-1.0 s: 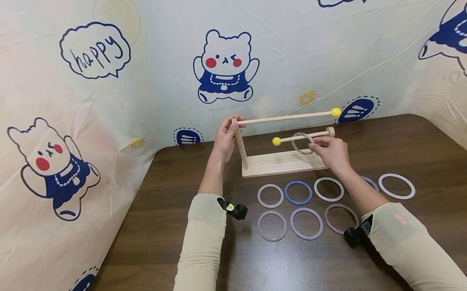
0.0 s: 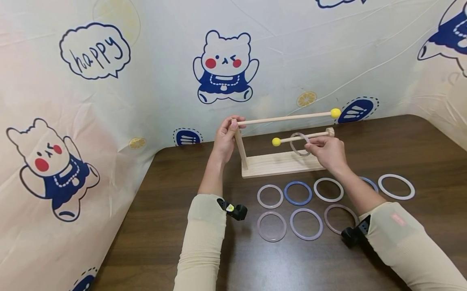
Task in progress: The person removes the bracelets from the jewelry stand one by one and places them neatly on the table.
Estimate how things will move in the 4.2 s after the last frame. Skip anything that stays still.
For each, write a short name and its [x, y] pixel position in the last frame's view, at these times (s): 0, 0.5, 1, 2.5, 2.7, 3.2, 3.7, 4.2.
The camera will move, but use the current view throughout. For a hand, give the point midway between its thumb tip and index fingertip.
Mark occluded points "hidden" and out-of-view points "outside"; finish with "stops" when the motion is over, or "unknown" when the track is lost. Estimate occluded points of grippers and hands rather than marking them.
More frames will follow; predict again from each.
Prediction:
translucent pale pink bangle: [300, 144] [297, 145] [293, 145] [281, 146] [282, 147] [292, 148] [299, 148] [309, 147]
right hand: [301, 144] [297, 145] [293, 144] [280, 145] [282, 146] [291, 148] [300, 147] [310, 146]

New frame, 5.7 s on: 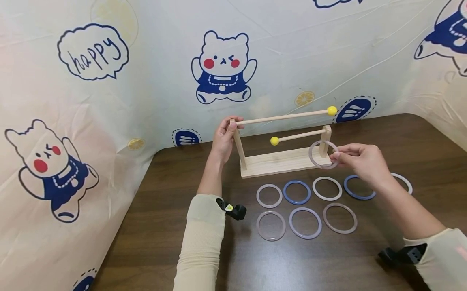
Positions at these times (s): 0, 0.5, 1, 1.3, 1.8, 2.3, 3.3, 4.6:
translucent pale pink bangle: [324, 154] [332, 156] [339, 159] [345, 163] [352, 168] [360, 174] [373, 201] [381, 216]
right hand: [329, 153] [336, 154] [345, 157] [351, 159] [356, 163] [365, 166] [371, 190] [375, 203]

